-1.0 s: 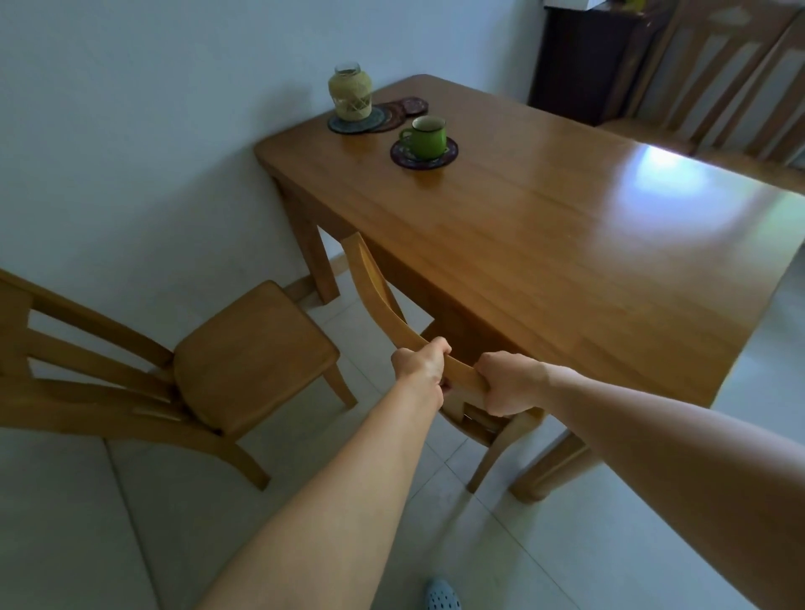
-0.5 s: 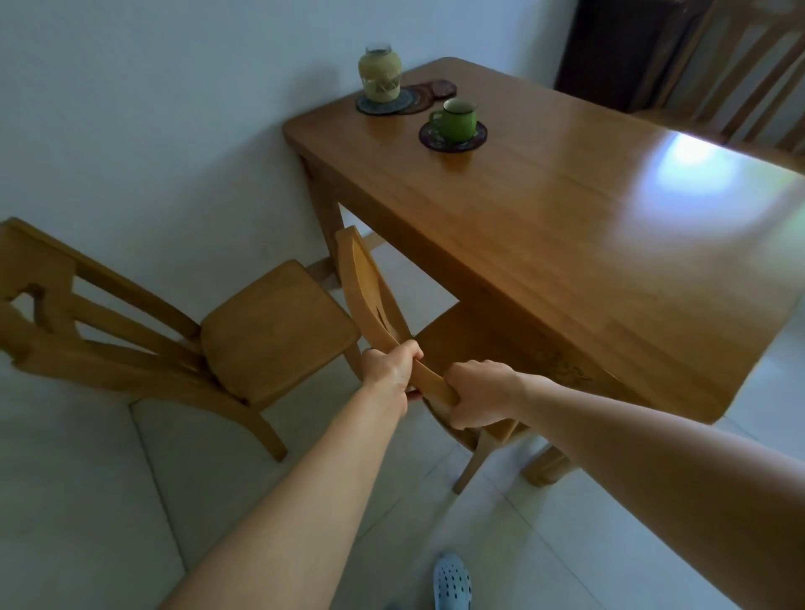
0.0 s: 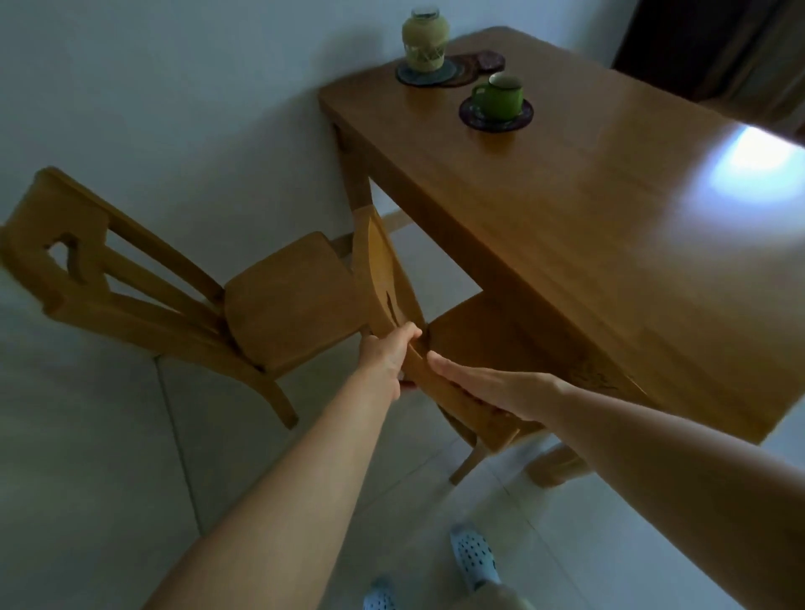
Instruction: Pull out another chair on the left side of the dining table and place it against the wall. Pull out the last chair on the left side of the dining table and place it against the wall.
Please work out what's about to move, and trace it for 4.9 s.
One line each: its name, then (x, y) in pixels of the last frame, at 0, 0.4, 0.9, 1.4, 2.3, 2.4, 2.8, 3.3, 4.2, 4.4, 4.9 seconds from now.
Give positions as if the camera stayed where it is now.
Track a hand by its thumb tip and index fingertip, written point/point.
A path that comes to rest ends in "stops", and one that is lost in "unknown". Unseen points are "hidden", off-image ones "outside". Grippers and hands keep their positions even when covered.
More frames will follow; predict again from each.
wooden dining chair: (443, 342) (437, 353) (429, 368) (376, 400) (287, 502) (283, 513) (268, 545) (256, 564) (259, 593) stops
left hand: (421, 331)/(398, 336) (411, 334)/(401, 337) (381, 356)/(374, 357) (254, 452)/(253, 453) outside outside outside outside outside outside/(13, 516) (64, 332)/(49, 323)
right hand: (436, 363)/(446, 386) (422, 354)/(435, 411) (391, 384)/(409, 426) (249, 504)/(307, 517) unknown

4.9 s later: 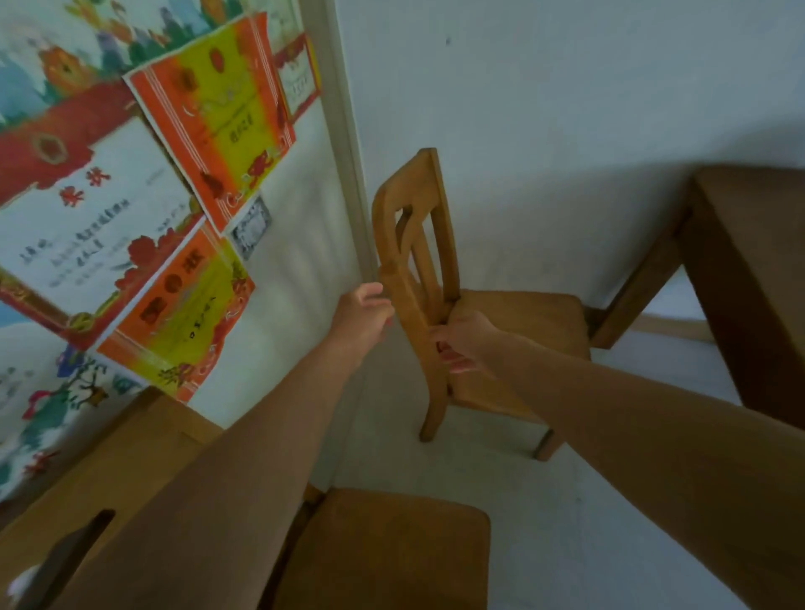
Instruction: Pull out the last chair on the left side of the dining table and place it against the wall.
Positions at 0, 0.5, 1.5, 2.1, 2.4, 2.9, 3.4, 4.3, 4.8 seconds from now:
wooden dining chair: (463, 314) (461, 313) (410, 342) (372, 367) (374, 362) (363, 366) (354, 364) (336, 374) (333, 391)
left hand: (391, 306)/(381, 287) (412, 269)/(394, 266) (328, 304)/(310, 287) (257, 340)/(239, 306) (252, 323)/(235, 286) (228, 304)/(211, 272) (224, 323)/(196, 284) (201, 337)/(177, 311) (219, 355)/(198, 314)
right hand: (430, 334)/(437, 340) (390, 308)/(403, 293) (302, 352)/(337, 318) (239, 386)/(278, 344) (250, 385)/(276, 342) (214, 372)/(260, 336) (217, 391)/(254, 346) (209, 409)/(231, 363) (235, 390)/(246, 382)

